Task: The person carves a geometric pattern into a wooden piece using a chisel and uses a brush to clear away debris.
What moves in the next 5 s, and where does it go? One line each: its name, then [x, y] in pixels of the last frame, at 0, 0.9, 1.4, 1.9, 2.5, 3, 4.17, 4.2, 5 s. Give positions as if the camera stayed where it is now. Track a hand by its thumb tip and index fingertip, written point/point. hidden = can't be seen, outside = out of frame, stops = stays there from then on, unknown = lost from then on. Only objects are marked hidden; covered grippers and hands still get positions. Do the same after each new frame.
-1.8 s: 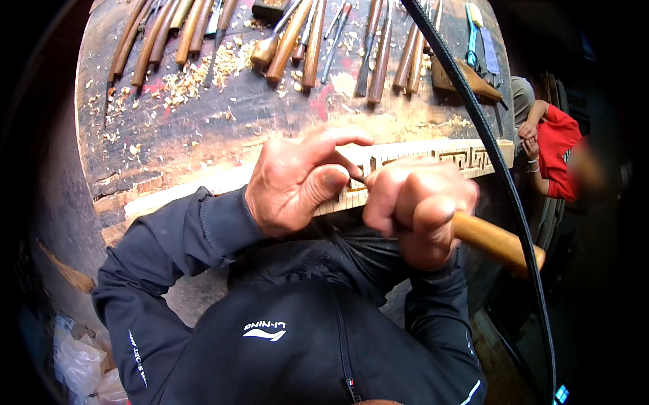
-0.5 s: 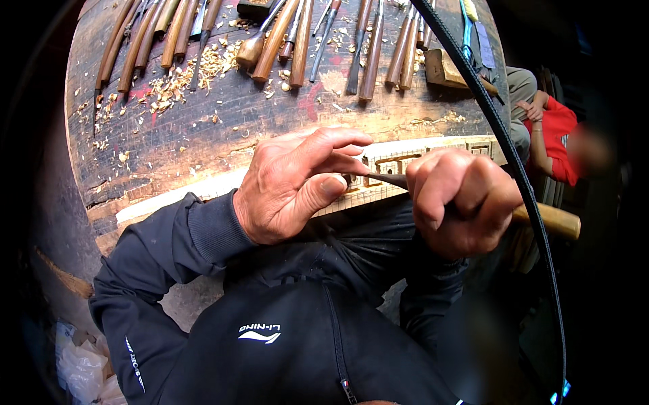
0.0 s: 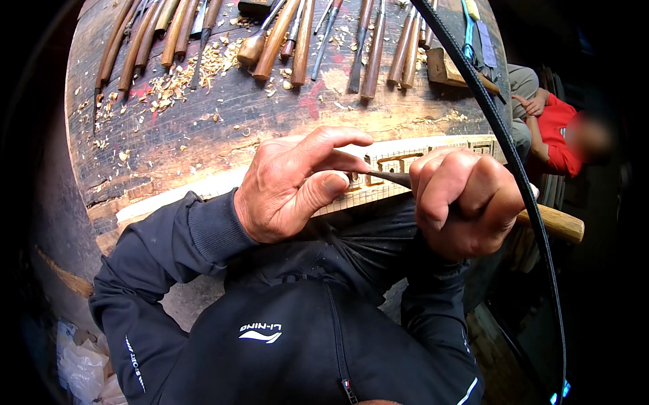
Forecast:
wooden-handled carving chisel: [472, 202] [471, 191] [475, 189] [474, 241] [446, 204] [442, 203] [424, 269] [425, 262] [451, 204]
left hand: [350, 181]/[362, 137] [351, 179]/[361, 137] [349, 176]/[359, 135] [342, 220]/[347, 195] [382, 219]/[381, 178] [379, 218]/[379, 178] [378, 224]/[383, 187] [378, 221]/[383, 187] [386, 216]/[385, 173]
right hand: [523, 189]/[466, 210] [533, 185]/[456, 205] [511, 164]/[447, 200] [533, 272]/[462, 251] [538, 234]/[461, 233] [536, 230]/[458, 233] [441, 344]/[407, 276] [445, 346]/[413, 276] [536, 212]/[458, 228]

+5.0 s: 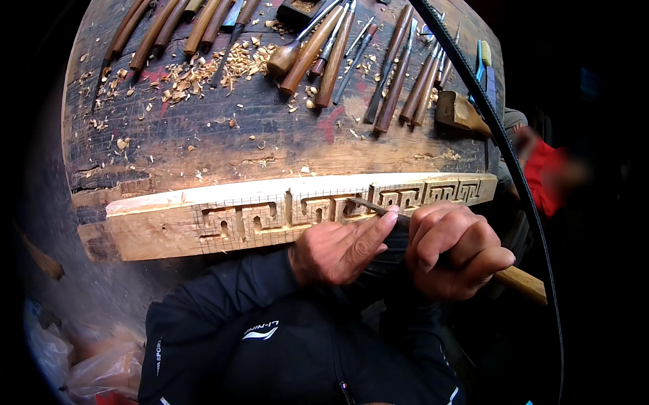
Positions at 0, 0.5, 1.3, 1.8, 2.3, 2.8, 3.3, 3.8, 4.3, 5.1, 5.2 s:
wooden-handled carving chisel: [451, 246] [449, 237] [443, 314] [427, 274] [420, 274] [420, 265] [424, 261] [445, 252] [413, 271] [434, 271] [416, 274]
left hand: [381, 243]/[391, 208] [376, 242]/[381, 208] [352, 262]/[375, 248] [360, 249]/[393, 230] [362, 241]/[385, 226] [358, 232]/[384, 215] [358, 230]/[386, 212] [362, 224]/[376, 197] [364, 238]/[381, 217] [356, 228]/[381, 207] [355, 231]/[383, 215]
right hand: [521, 261]/[452, 266] [508, 245]/[442, 256] [462, 359]/[431, 322] [485, 329]/[442, 309] [472, 356]/[433, 323] [486, 352]/[439, 315] [490, 351]/[440, 314] [490, 297]/[437, 288] [455, 367]/[423, 323] [465, 335]/[428, 305] [439, 358]/[418, 318]

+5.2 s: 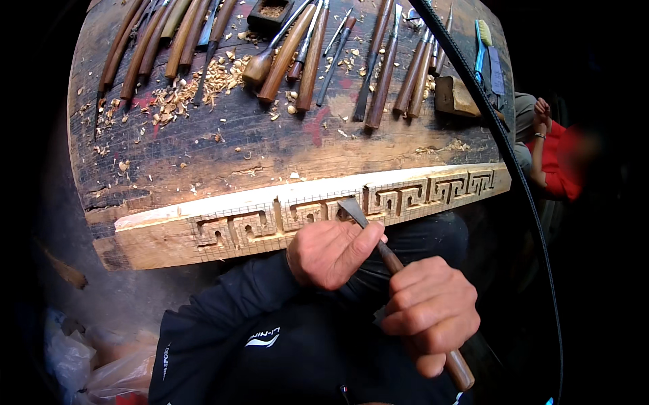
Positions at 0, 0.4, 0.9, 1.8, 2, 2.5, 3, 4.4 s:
wooden-handled carving chisel: [408, 283] [408, 283] [407, 279] [405, 321] [403, 339] [464, 262] [468, 280] [390, 268]
left hand: [355, 235]/[380, 217] [360, 237]/[382, 221] [355, 234]/[381, 216] [359, 267]/[380, 258] [353, 273]/[375, 257] [343, 253]/[371, 229] [285, 262]/[313, 173] [282, 235]/[305, 171]
right hand: [422, 379]/[412, 330] [430, 390]/[418, 335] [434, 387]/[417, 331] [441, 399]/[410, 364] [400, 400]/[391, 354] [537, 271]/[460, 268] [476, 302]/[388, 267] [313, 240]/[318, 268]

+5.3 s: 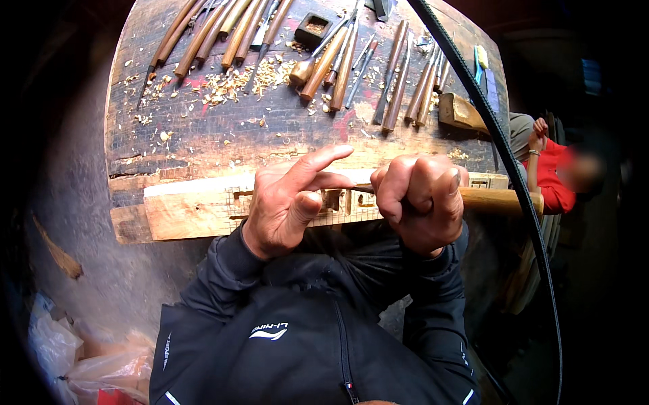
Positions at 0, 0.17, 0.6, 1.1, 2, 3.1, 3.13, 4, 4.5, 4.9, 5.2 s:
wooden-handled carving chisel: [446, 197] [444, 198] [443, 190] [434, 202] [444, 192] [436, 186] [436, 184] [403, 222] [454, 230] [440, 206] [432, 207]
left hand: [318, 204]/[341, 143] [319, 204]/[342, 142] [320, 204]/[342, 142] [301, 183]/[319, 132] [313, 197]/[334, 134] [313, 192]/[332, 134] [313, 191]/[332, 134] [309, 165]/[328, 134] [362, 247]/[361, 210] [377, 239]/[380, 194] [371, 236]/[372, 195]
right hand: [456, 169]/[424, 213] [454, 168]/[423, 212] [435, 149]/[413, 207] [421, 172]/[400, 215] [441, 161]/[420, 212] [422, 139]/[411, 203] [420, 141]/[410, 204] [353, 198]/[353, 222] [510, 225]/[449, 243] [502, 196]/[444, 226] [487, 197]/[433, 227]

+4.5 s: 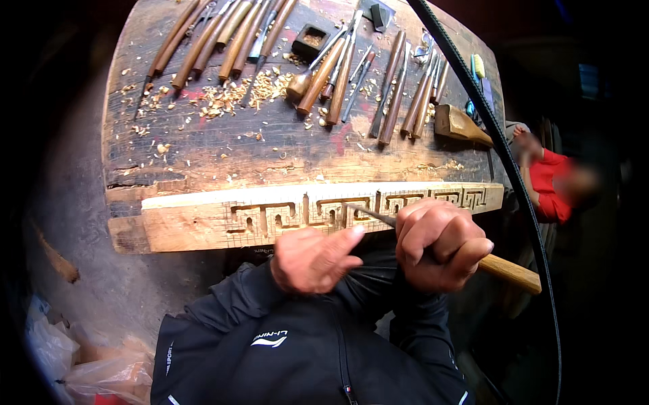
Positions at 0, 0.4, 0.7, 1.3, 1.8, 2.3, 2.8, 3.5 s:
wooden-handled carving chisel: [446, 246] [433, 223] [425, 224] [422, 291] [401, 301] [400, 281] [431, 254] [426, 313]
left hand: [357, 259]/[356, 224] [371, 251]/[375, 208] [366, 248]/[367, 209] [375, 255]/[393, 235] [362, 270]/[384, 248] [352, 248]/[370, 230] [363, 242]/[370, 212] [274, 249]/[241, 185]
right hand: [501, 242]/[442, 257] [494, 215]/[437, 241] [479, 216]/[426, 242] [462, 321]/[419, 305] [422, 362]/[388, 327] [433, 327]/[391, 305] [448, 241]/[399, 259] [452, 351]/[406, 326]

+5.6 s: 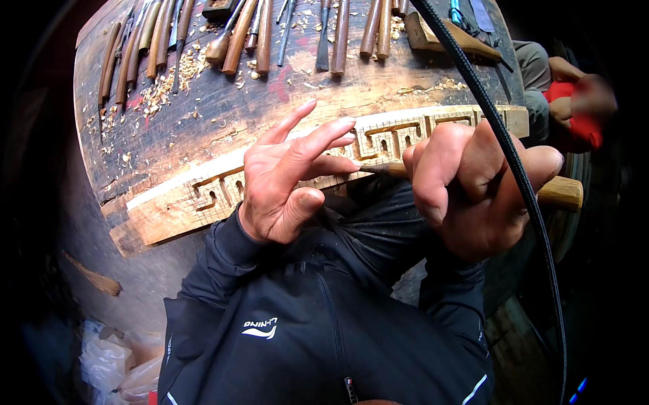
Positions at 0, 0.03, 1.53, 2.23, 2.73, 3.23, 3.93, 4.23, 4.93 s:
wooden-handled carving chisel: [475, 182] [474, 182] [464, 199] [462, 197] [451, 208] [487, 185] [474, 171] [468, 170] [472, 217]
right hand: [560, 159]/[471, 196] [559, 158]/[471, 195] [556, 211]/[472, 221] [508, 201]/[468, 210] [535, 210]/[448, 231] [606, 195]/[520, 219] [550, 134]/[473, 185] [540, 129]/[466, 185] [569, 311]/[514, 281]

